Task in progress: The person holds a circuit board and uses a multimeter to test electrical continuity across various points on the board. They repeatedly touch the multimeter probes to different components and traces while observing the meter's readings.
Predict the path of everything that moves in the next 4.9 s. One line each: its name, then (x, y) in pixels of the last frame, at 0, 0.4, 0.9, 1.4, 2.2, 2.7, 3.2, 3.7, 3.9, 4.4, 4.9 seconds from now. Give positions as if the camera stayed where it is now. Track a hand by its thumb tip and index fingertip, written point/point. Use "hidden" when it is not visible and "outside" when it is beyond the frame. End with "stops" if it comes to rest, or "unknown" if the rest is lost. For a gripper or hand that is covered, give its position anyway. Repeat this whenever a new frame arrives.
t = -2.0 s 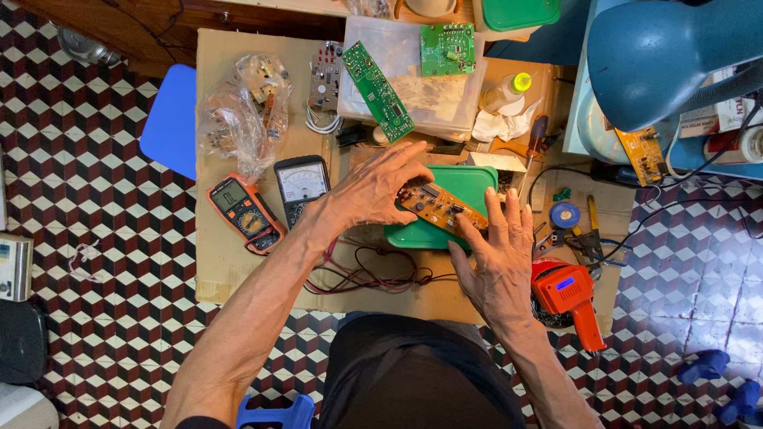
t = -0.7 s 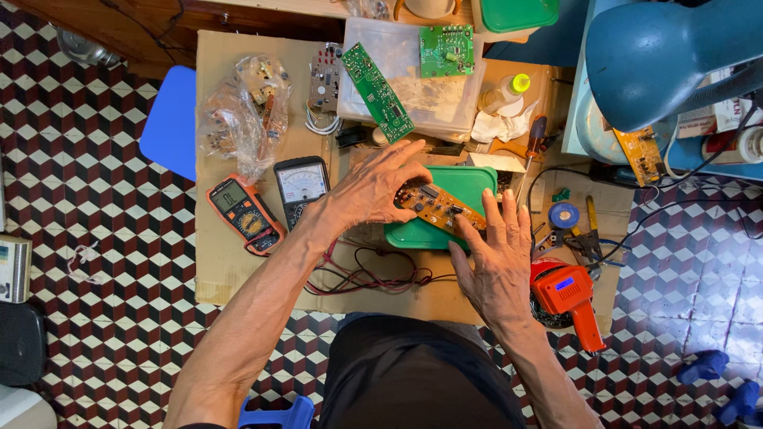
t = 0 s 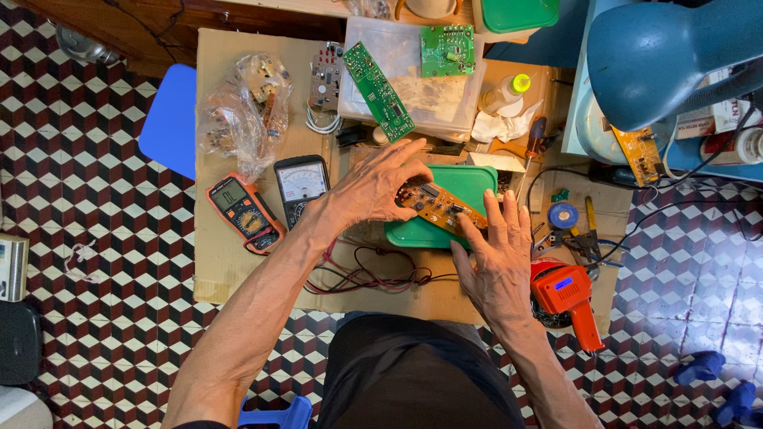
right hand: (451, 249)/(459, 217) (453, 250)/(460, 217) (454, 249)/(458, 218) (447, 246)/(454, 211) (440, 241)/(460, 197) (427, 238)/(442, 195) (422, 239)/(431, 202) (422, 239)/(428, 203) (423, 239)/(427, 203) (423, 239)/(430, 203) (446, 233)/(464, 190)

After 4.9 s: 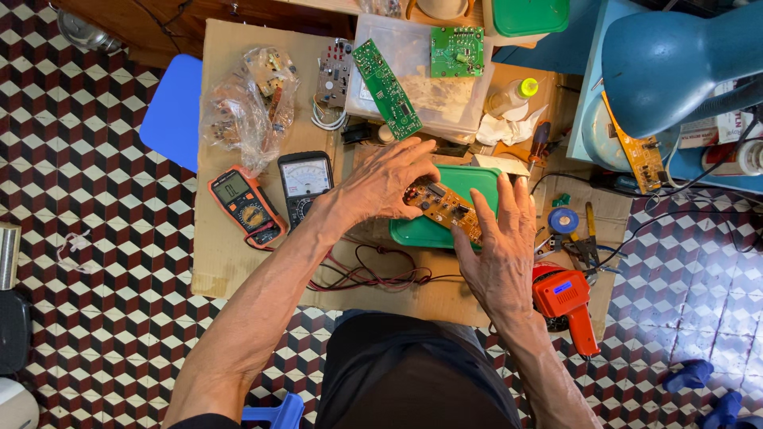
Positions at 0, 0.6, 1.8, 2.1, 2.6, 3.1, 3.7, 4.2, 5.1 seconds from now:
right hand: (454, 233)/(475, 191) (463, 239)/(488, 197) (465, 239)/(492, 197) (463, 240)/(491, 198) (462, 239)/(488, 196) (438, 238)/(445, 197) (435, 238)/(440, 202) stops

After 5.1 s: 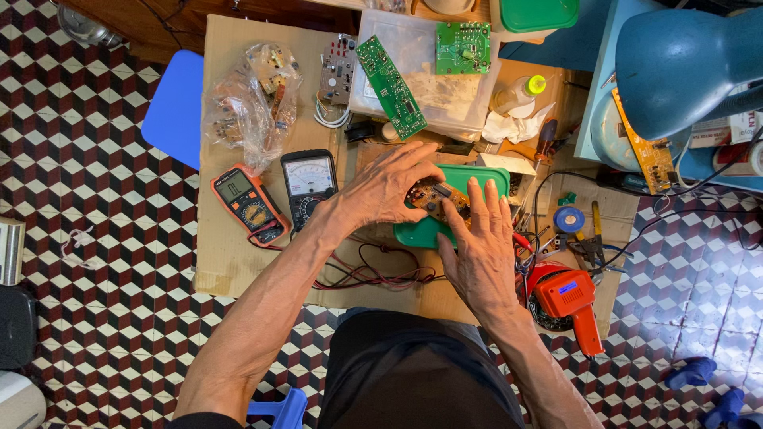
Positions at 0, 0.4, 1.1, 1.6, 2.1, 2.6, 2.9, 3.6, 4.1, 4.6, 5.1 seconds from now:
long orange circuit board: (454, 209) (454, 209) (454, 209) (454, 210) (454, 210) (454, 209) (455, 210) (464, 218) (459, 228) stops
left hand: (423, 215)/(437, 177) (423, 215)/(435, 177) (423, 215)/(436, 177) (421, 214)/(436, 175) (422, 214)/(437, 175) (423, 214)/(435, 177) (422, 214)/(434, 176) (422, 215)/(437, 177) (394, 195)/(380, 154) (399, 288)/(394, 277) (416, 237)/(417, 185)
right hand: (438, 240)/(445, 202) (439, 238)/(443, 203) (438, 239)/(445, 201) (438, 240)/(445, 201) (439, 239)/(445, 201) (441, 240)/(450, 199) (452, 249)/(470, 208) (485, 296)/(512, 261) (494, 315)/(524, 285) (490, 294)/(508, 256) (483, 254)/(495, 222)

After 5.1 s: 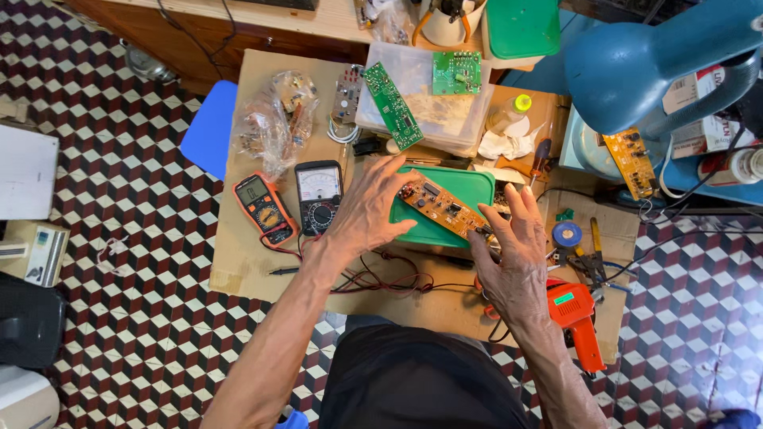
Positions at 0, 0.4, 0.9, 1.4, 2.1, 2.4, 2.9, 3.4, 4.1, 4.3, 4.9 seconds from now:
left hand: (412, 225)/(413, 175) (425, 221)/(438, 176) (429, 221)/(440, 183) (425, 218)/(438, 183) (427, 217)/(439, 183) (428, 216)/(438, 181) stops
right hand: (471, 239)/(482, 208) (461, 238)/(471, 204) (444, 240)/(451, 207) stops

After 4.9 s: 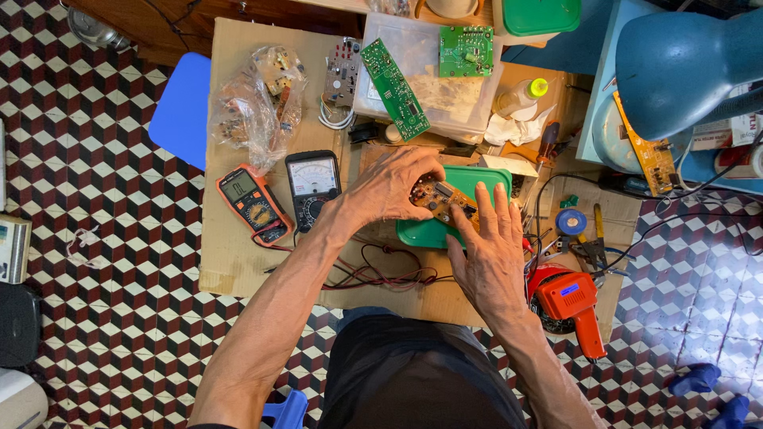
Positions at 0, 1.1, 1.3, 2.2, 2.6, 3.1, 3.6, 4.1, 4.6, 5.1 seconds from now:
right hand: (446, 242)/(453, 207) (451, 239)/(464, 201) (447, 242)/(454, 207) (447, 243)/(454, 209) (456, 240)/(471, 202) (455, 240)/(471, 201) (447, 243)/(454, 210) (454, 240)/(466, 206) (469, 246)/(482, 212) (449, 245)/(457, 210)

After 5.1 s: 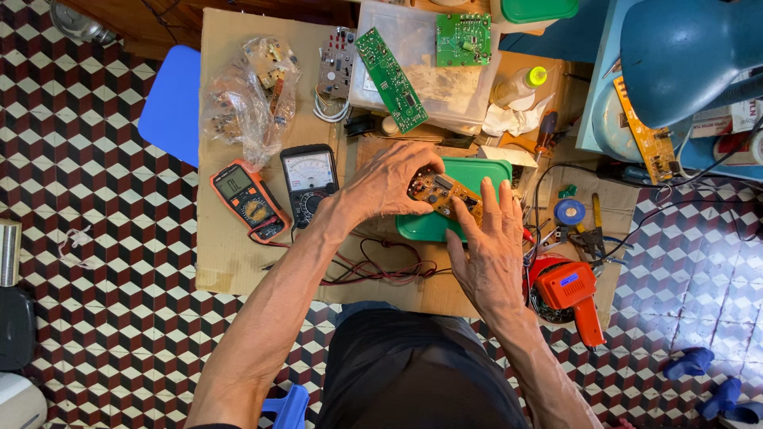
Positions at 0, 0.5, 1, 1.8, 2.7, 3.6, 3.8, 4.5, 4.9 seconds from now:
right hand: (449, 237)/(456, 202) (448, 236)/(455, 200) (448, 236)/(455, 201) (448, 236)/(456, 199) (448, 235)/(455, 198) (448, 235)/(454, 199) (449, 236)/(455, 200) (478, 237)/(504, 201) (484, 245)/(511, 209)

